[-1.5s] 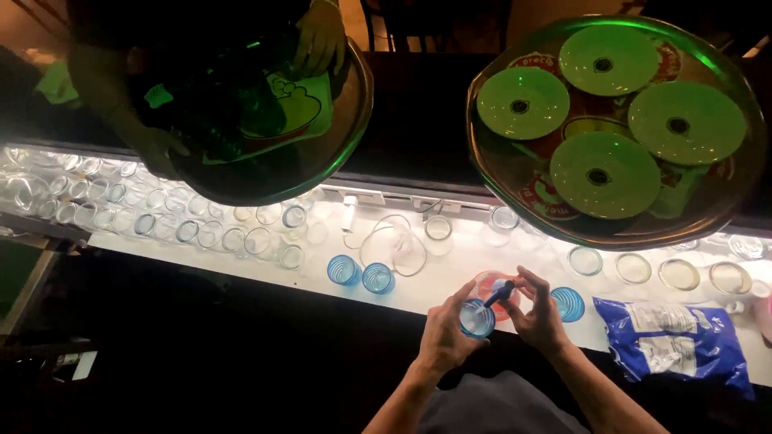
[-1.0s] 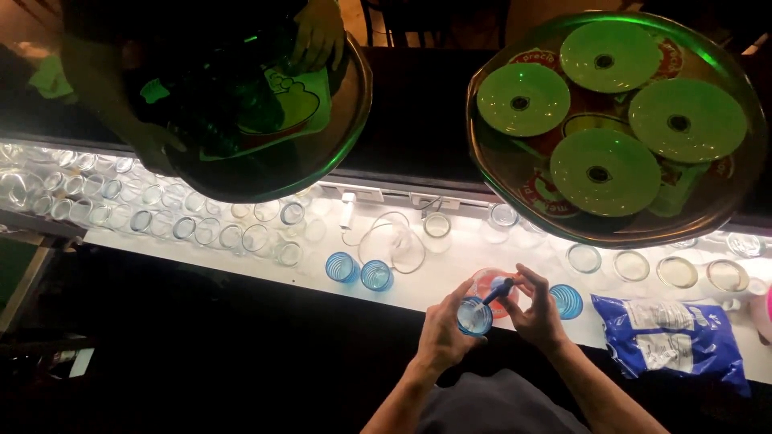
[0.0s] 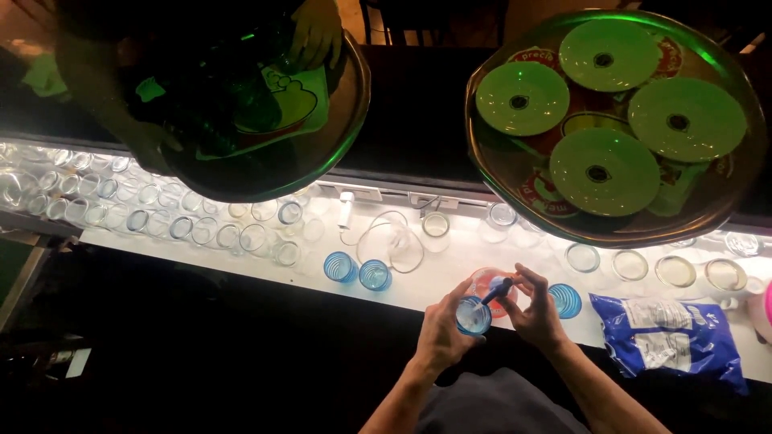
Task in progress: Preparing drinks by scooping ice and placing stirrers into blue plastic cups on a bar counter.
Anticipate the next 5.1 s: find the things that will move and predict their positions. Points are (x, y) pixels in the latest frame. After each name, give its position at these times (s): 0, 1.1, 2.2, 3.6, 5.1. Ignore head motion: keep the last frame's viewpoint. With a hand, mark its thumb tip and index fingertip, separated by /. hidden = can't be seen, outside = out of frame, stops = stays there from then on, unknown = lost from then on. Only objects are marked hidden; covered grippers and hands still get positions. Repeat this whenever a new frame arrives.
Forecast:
blue striped plastic cup: (472, 315) (474, 313) (471, 314) (475, 312) (326, 226)
left hand: (484, 339)/(470, 280) (486, 340)/(472, 277) (483, 340)/(470, 278) (487, 336)/(472, 275) (352, 248)/(299, 177)

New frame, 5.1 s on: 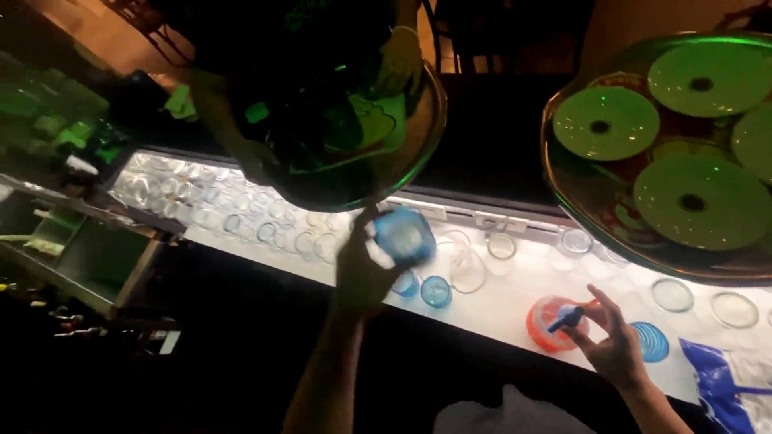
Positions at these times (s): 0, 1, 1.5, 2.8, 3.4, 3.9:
blue striped plastic cup: (435, 292) (435, 292) (442, 297) (536, 318) stops
red bottle with blue pump nozzle: (556, 323) (552, 330) (534, 323) (549, 302) stops
left hand: (426, 259)/(382, 192) (418, 193)/(413, 153) (436, 307)/(452, 283) (552, 344)/(531, 294) stops
right hand: (566, 329)/(590, 289) (538, 316)/(550, 320) (562, 291)/(548, 302) (545, 313)/(558, 278) stops

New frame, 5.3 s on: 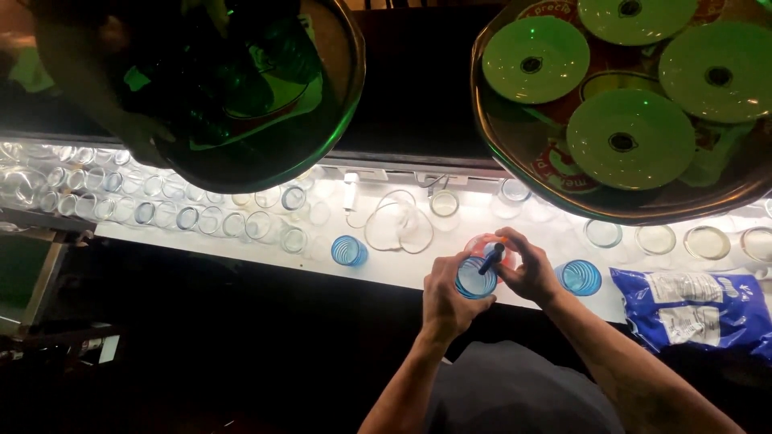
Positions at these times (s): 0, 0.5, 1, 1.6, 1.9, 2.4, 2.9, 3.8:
blue striped plastic cup: (475, 277) (475, 277) (474, 278) (474, 279) (474, 279) (473, 279) (473, 279) (306, 202)
red bottle with blue pump nozzle: (490, 256) (490, 255) (489, 255) (488, 256) (488, 256) (488, 256) (489, 256) (491, 278)
left hand: (493, 300)/(468, 252) (493, 300)/(467, 253) (492, 300)/(466, 254) (492, 301)/(466, 255) (492, 301)/(467, 253) (490, 301)/(465, 256) (490, 300)/(464, 255) (337, 220)/(284, 179)
right hand: (484, 265)/(492, 232) (483, 265)/(491, 232) (484, 265)/(492, 232) (484, 264)/(491, 233) (484, 265)/(491, 233) (483, 264)/(493, 233) (486, 266)/(496, 229) (488, 280)/(486, 259)

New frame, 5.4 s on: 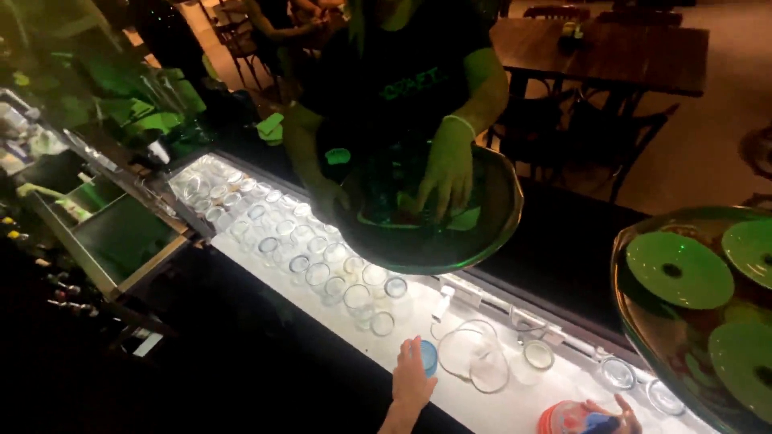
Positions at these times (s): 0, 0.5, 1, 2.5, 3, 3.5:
blue striped plastic cup: (426, 357) (457, 392) (425, 372) hidden (148, 367) (192, 250)
left hand: (436, 378)/(420, 339) (468, 413)/(450, 374) (441, 384)/(423, 350) unknown

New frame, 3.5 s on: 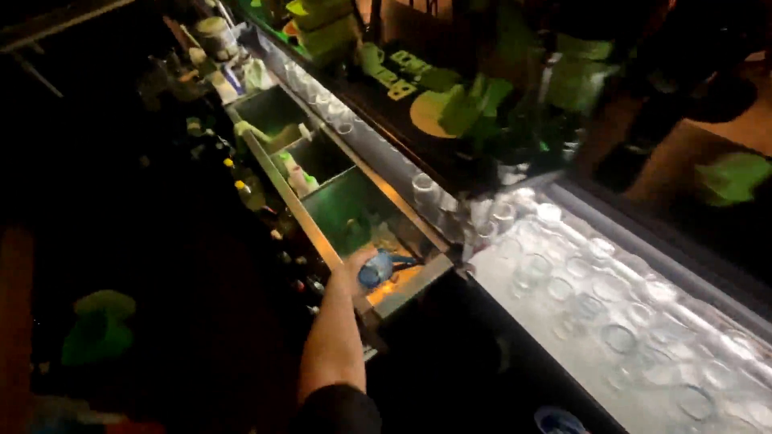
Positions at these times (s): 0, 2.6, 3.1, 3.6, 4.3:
right hand: (545, 418)/(540, 402) outside outside outside outside

